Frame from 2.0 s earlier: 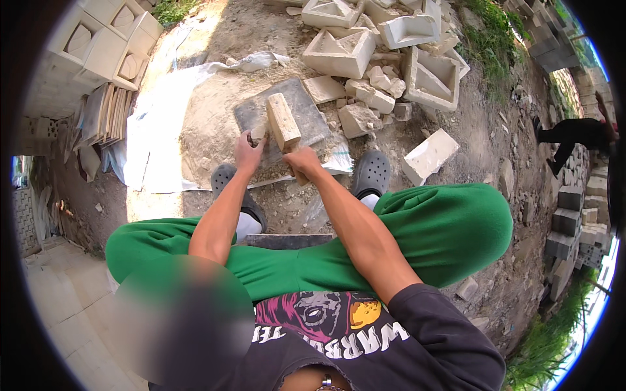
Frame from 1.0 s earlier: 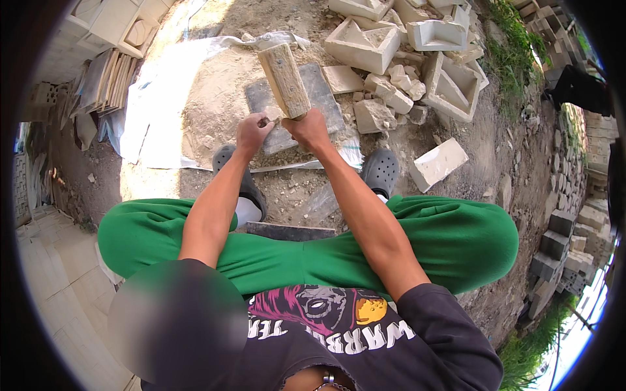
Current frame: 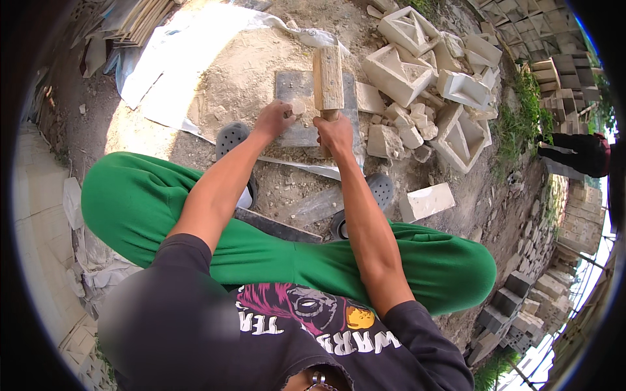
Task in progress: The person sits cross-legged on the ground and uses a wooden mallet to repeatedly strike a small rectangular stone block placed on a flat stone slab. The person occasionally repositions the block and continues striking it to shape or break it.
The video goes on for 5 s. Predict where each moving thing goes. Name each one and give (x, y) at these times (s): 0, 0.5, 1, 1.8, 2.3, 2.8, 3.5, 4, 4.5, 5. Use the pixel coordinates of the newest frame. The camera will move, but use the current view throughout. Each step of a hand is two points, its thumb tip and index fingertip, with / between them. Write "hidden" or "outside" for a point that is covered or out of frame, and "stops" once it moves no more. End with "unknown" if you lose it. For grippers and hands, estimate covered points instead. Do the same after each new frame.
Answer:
wooden mallet: (329, 82) (330, 108) (320, 112) (304, 125) (301, 134) (302, 135) (305, 126) (305, 123) (310, 111) (324, 107)
small stone chunk: (297, 107) (297, 105) (339, 69) (405, 110) (399, 112) stops
flat beige stone block: (370, 99) (370, 99) (370, 99) (370, 99) (370, 99) (370, 99) (377, 100) (378, 100) (393, 91) (299, 82)
left hand: (294, 118)/(289, 114) (299, 116)/(288, 107) (349, 79)/(334, 70) (414, 109)/(421, 100) (406, 96)/(413, 76) (406, 96)/(414, 77) (358, 112)/(353, 85) (351, 116)/(351, 84) (366, 97)/(361, 68) (292, 97)/(265, 99)
right hand: (316, 120)/(320, 124) (316, 141)/(318, 145) (304, 138)/(309, 142) (289, 134)/(293, 142) (287, 136)/(294, 141) (288, 136)/(296, 139) (290, 134)/(295, 140) (289, 134)/(293, 139) (288, 130)/(290, 137) (297, 132)/(297, 136)

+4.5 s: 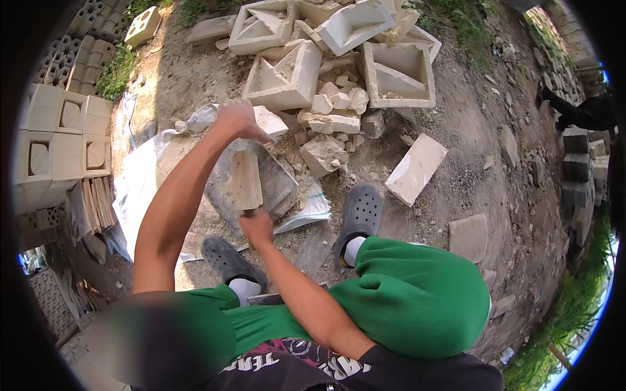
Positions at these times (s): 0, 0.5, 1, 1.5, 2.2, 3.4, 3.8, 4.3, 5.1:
wooden mallet: (246, 182) (256, 165) (264, 166) (264, 167) (257, 163) (228, 156) (240, 169) (240, 167) (246, 168)
flat beige stone block: (268, 123) (206, 185) (228, 216) (227, 205) (228, 201) (229, 200) (227, 200) (227, 201) (232, 199)
left hand: (264, 140)/(242, 116) (217, 192)/(208, 203) (250, 224)/(216, 216) (252, 209)/(219, 204) (251, 210)/(216, 198) (248, 211)/(215, 198) (248, 212)/(214, 200) (246, 212)/(213, 200) (245, 216)/(216, 192)
right hand: (240, 215)/(250, 213) (253, 205)/(259, 203) (272, 198)/(279, 196) (278, 201)/(289, 197) (273, 196)/(280, 187) (248, 189)/(256, 182) (260, 200)/(266, 194) (256, 199)/(262, 194) (260, 202)/(268, 198)

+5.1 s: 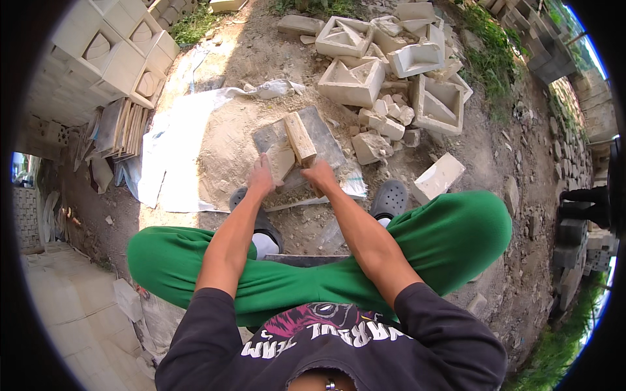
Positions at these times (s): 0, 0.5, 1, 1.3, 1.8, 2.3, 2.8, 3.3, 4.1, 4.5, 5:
wooden mallet: (300, 140) (297, 134) (309, 130) (300, 133) (301, 125) (301, 120) (294, 120) (296, 122) (341, 132) (355, 140) (347, 138)
flat beige stone block: (281, 160) (272, 163) (285, 160) (285, 163) (282, 166) (281, 164) (281, 164) (283, 164) (282, 173) (298, 184) (293, 179)
left hand: (282, 184)/(262, 154) (279, 188)/(264, 167) (298, 177)/(267, 160) (295, 176)/(268, 160) (290, 175)/(268, 159) (290, 177)/(270, 159) (289, 178)/(270, 158) (289, 180)/(272, 161) (282, 178)/(268, 180) (296, 190)/(282, 192) (295, 185)/(269, 177)
right hand: (303, 172)/(309, 173) (295, 169)/(300, 170) (316, 166)/(323, 169) (307, 167)/(315, 170) (304, 161)/(311, 164) (305, 159)/(311, 161) (303, 158)/(310, 159) (308, 159)/(316, 160) (342, 166)/(349, 163) (352, 175)/(358, 172) (345, 173)/(350, 170)

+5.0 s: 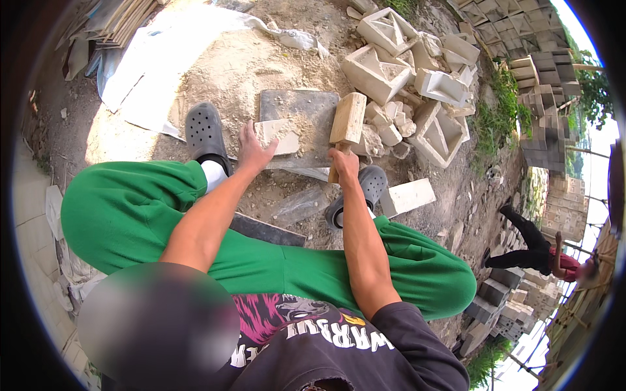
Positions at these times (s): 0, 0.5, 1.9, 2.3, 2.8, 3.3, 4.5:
wooden mallet: (348, 122) (348, 123) (359, 83) (361, 108) (342, 107) (340, 109) (322, 104)
flat beige stone block: (277, 137) (278, 137) (256, 162) (255, 156) (284, 119) (298, 124) (291, 121)
square dark gray slab: (299, 128) (299, 128) (306, 112) (305, 120) stops
left hand: (278, 143)/(253, 124) (274, 156)/(261, 118) (257, 181)/(245, 150) (252, 174)/(242, 140) (282, 139)/(271, 106) (293, 146)/(287, 112) (280, 143)/(284, 113)
right hand: (331, 153)/(334, 153) (331, 155)/(335, 153) (349, 114)/(355, 119) (348, 135)/(352, 141) (332, 143)/(342, 144) (332, 147)/(337, 147) (315, 137)/(320, 139)

